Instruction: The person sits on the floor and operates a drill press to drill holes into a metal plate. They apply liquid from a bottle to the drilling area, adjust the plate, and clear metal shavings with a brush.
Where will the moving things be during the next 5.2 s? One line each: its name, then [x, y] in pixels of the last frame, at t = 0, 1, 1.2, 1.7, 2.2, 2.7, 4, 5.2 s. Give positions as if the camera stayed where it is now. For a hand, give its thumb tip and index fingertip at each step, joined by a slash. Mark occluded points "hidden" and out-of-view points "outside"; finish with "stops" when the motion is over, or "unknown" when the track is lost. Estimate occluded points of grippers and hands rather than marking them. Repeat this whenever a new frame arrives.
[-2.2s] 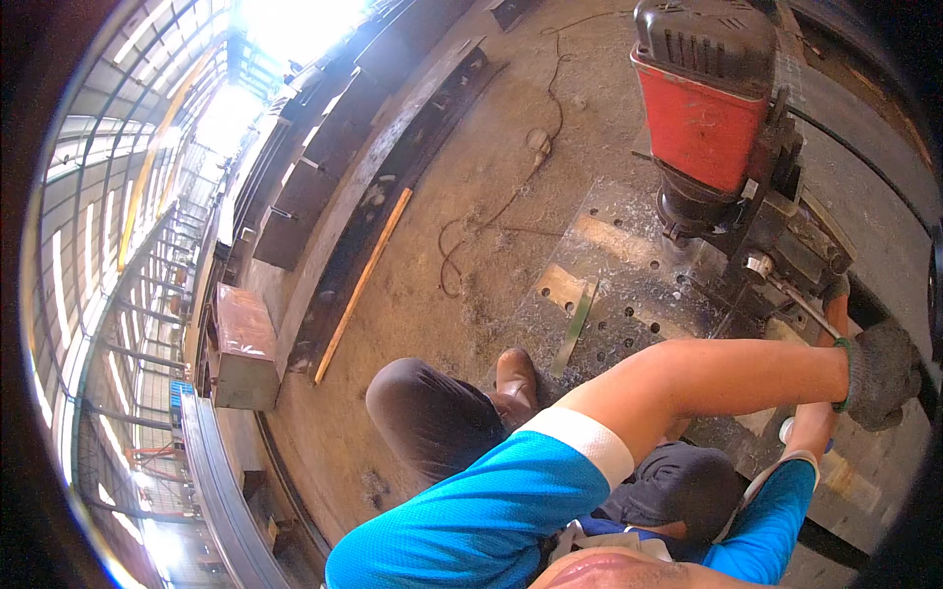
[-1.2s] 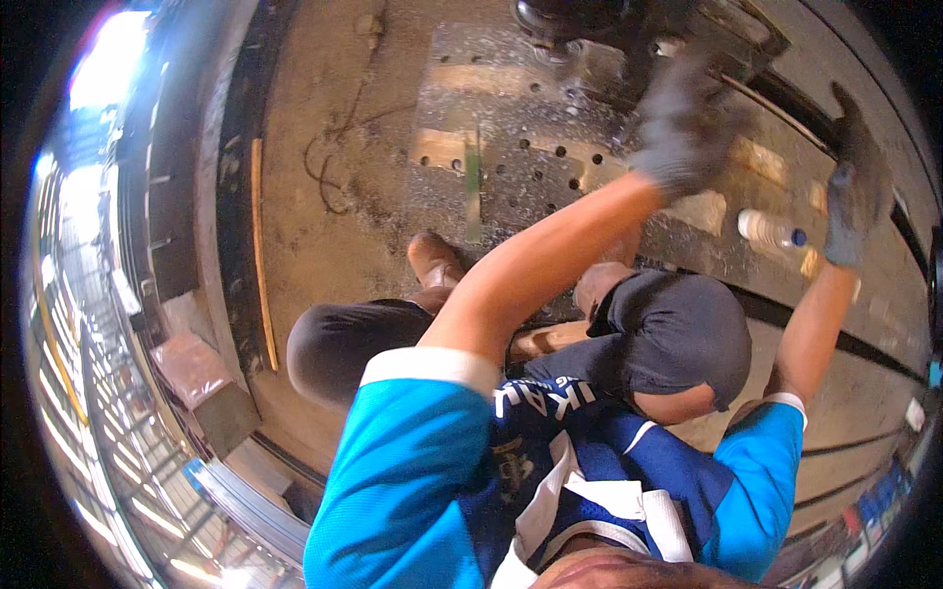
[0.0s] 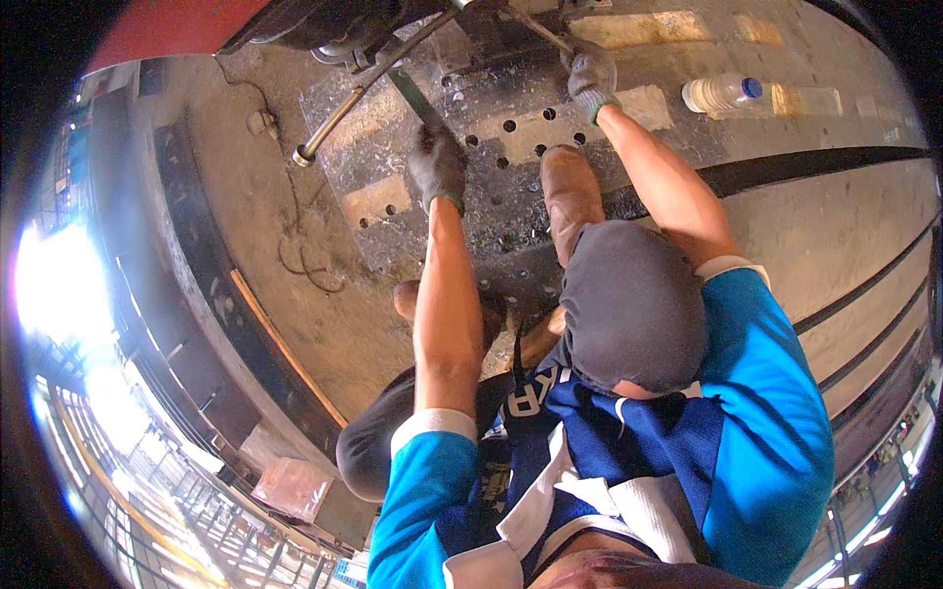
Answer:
flat green strip: [417, 100] [367, 148] [336, 172] [351, 164] [440, 113] [373, 145] hidden hidden
red and black magnetic drill press: [346, 21] [351, 29] [379, 23] [403, 34] [431, 28] [439, 31] outside outside
left hand: [419, 128]/[428, 131] [395, 156]/[401, 162] [368, 170]/[377, 169] [378, 167]/[376, 170] [447, 151]/[444, 151] [393, 177]/[390, 176] [491, 155]/[491, 142] [402, 93]/[400, 90]
right hand: [568, 57]/[569, 44] [570, 56]/[568, 53] [579, 58]/[580, 50] [579, 62]/[583, 53] [602, 58]/[606, 46] [585, 61]/[586, 58] [602, 53]/[606, 38] [622, 56]/[627, 43]

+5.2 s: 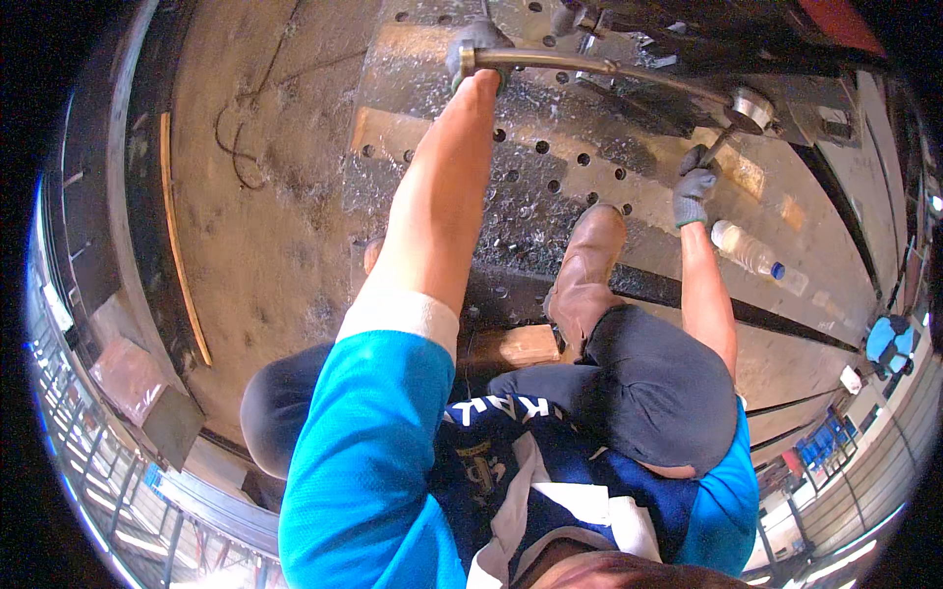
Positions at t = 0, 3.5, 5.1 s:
red and black magnetic drill press: [737, 52] [599, 2] outside
right hand: [682, 156]/[692, 149] [837, 198]/[846, 174] [728, 146]/[729, 121]

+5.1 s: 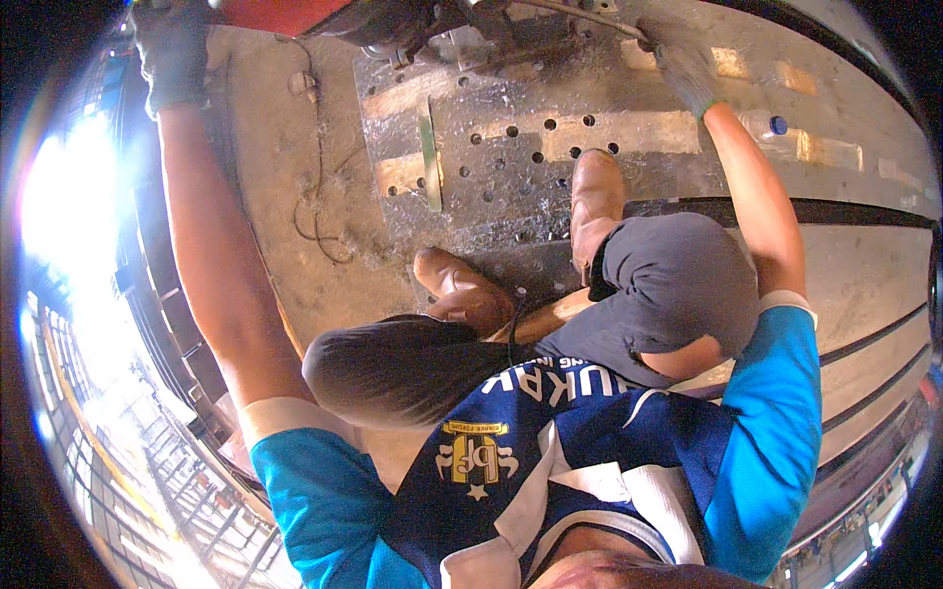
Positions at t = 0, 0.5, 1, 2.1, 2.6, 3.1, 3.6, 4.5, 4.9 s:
plastic bottle with blue cap: [762, 125] [762, 125] [762, 125] [762, 125] [762, 125] [766, 148] [434, 364] [314, 142] [324, 156]
red and black magnetic drill press: [398, 21] [434, 32] [445, 30] outside outside outside outside outside outside
right hand: [656, 41]/[643, 20] [669, 36]/[655, 16] [679, 37]/[666, 15] outside [763, 39]/[752, 36] [779, 111]/[778, 102] [631, 110]/[643, 95] [199, 94]/[224, 87] [279, 77]/[277, 80]

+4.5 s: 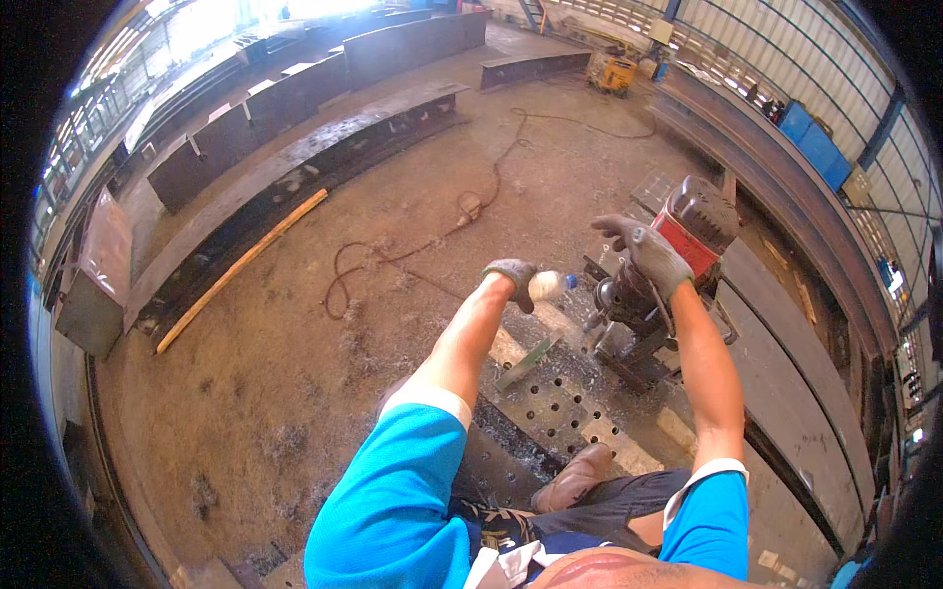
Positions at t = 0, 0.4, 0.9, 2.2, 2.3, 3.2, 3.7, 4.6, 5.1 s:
plastic bottle with blue cap: [542, 286] [519, 291] [534, 302] [490, 305] [500, 311] [502, 302] [499, 311] [528, 313] [528, 313]
red and black magnetic drill press: [670, 280] [666, 273] [680, 285] [642, 269] [651, 279] [646, 270] [650, 274] [661, 304] [674, 294]
left hand: [524, 311]/[529, 284] [517, 319]/[521, 295] [512, 316]/[518, 296] [517, 312]/[534, 289] [519, 320]/[535, 292] [529, 303]/[543, 268] [523, 323]/[537, 294] [502, 321]/[514, 297] [509, 329]/[519, 310]
right hand: [619, 227]/[600, 226] [582, 245]/[571, 240] [577, 241]/[560, 233] [540, 213]/[546, 218] [543, 218]/[550, 223] [540, 212]/[546, 215] [538, 222]/[544, 221] [545, 232]/[541, 220] [553, 236]/[554, 228]

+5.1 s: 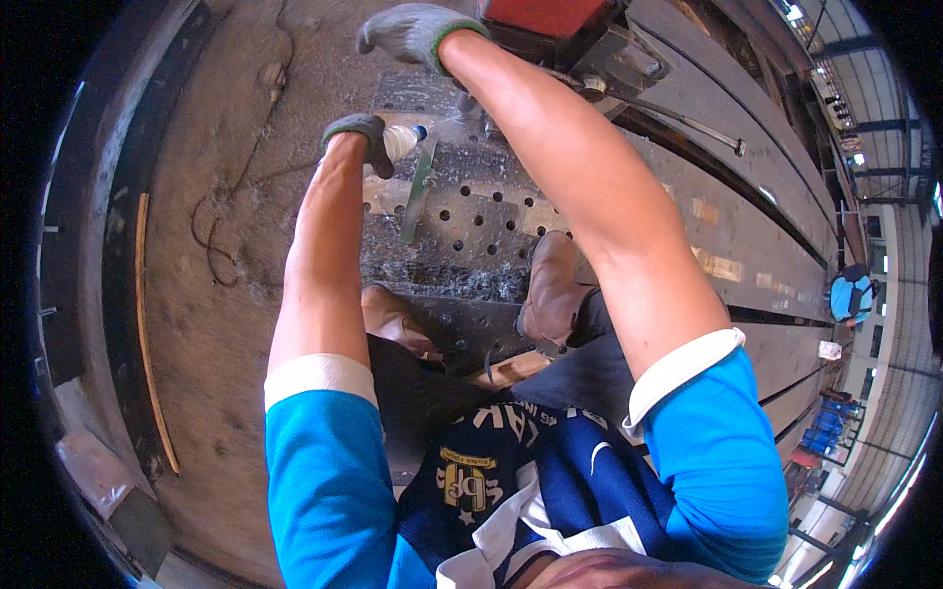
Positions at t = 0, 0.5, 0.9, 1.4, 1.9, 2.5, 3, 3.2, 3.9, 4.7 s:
plastic bottle with blue cap: [393, 143] [396, 139] [408, 132] [402, 136] [411, 133] [407, 132] [405, 136] [406, 136] [402, 134] [373, 136]
red and black magnetic drill press: [567, 37] [568, 23] [571, 33] [565, 30] [576, 34] [570, 35] [574, 35] [577, 36] [570, 38] [510, 45]
left hand: [384, 173]/[382, 143] [386, 174]/[382, 142] [411, 157]/[394, 135] [411, 152]/[391, 133] [406, 162]/[394, 133] [398, 169]/[392, 134] [389, 171]/[383, 139] [390, 171]/[386, 138] [389, 171]/[389, 136] [394, 159]/[394, 118]
right hand: [369, 41]/[368, 31] [387, 41]/[367, 45] [401, 42]/[384, 44] [384, 40]/[386, 49] [389, 43]/[387, 49] [405, 49]/[384, 48] [401, 48]/[380, 48] [396, 44]/[382, 48] [381, 51]/[375, 53] [375, 57]/[360, 51]

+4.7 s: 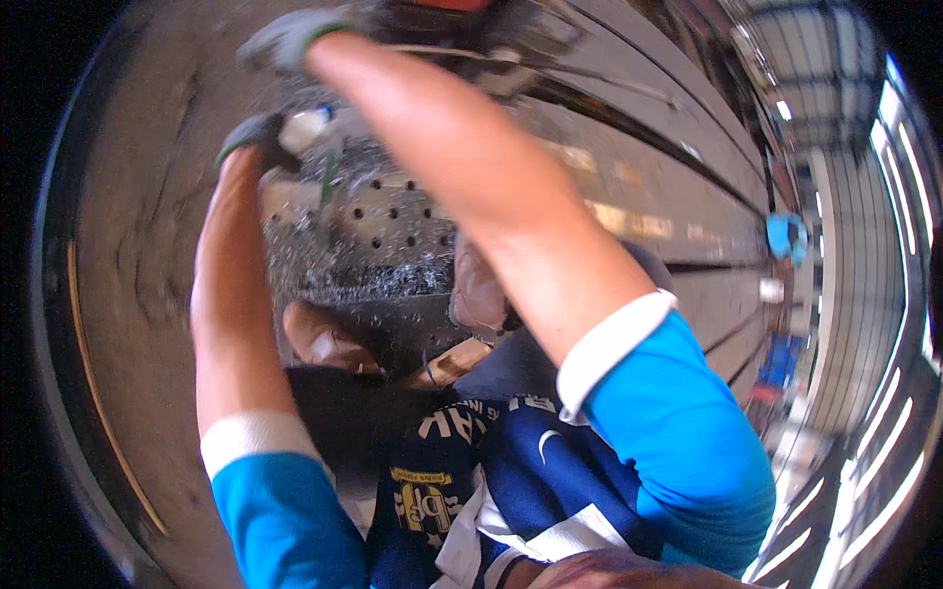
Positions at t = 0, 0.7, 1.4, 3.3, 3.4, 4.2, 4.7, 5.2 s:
plastic bottle with blue cap: [301, 131] [264, 173] [277, 171] hidden hidden [345, 102] [341, 134] [343, 133]
red and black magnetic drill press: [449, 27] [458, 15] [473, 17] [546, 7] [547, 8] [537, 18] stops
left hand: [322, 155]/[323, 110] [297, 130]/[296, 102] [312, 148]/[310, 113] unknown
right hand: [304, 44]/[290, 39] [238, 56]/[260, 44] [250, 54]/[277, 41] [334, 26]/[311, 32] [335, 26]/[312, 32] [332, 46]/[310, 49] stops

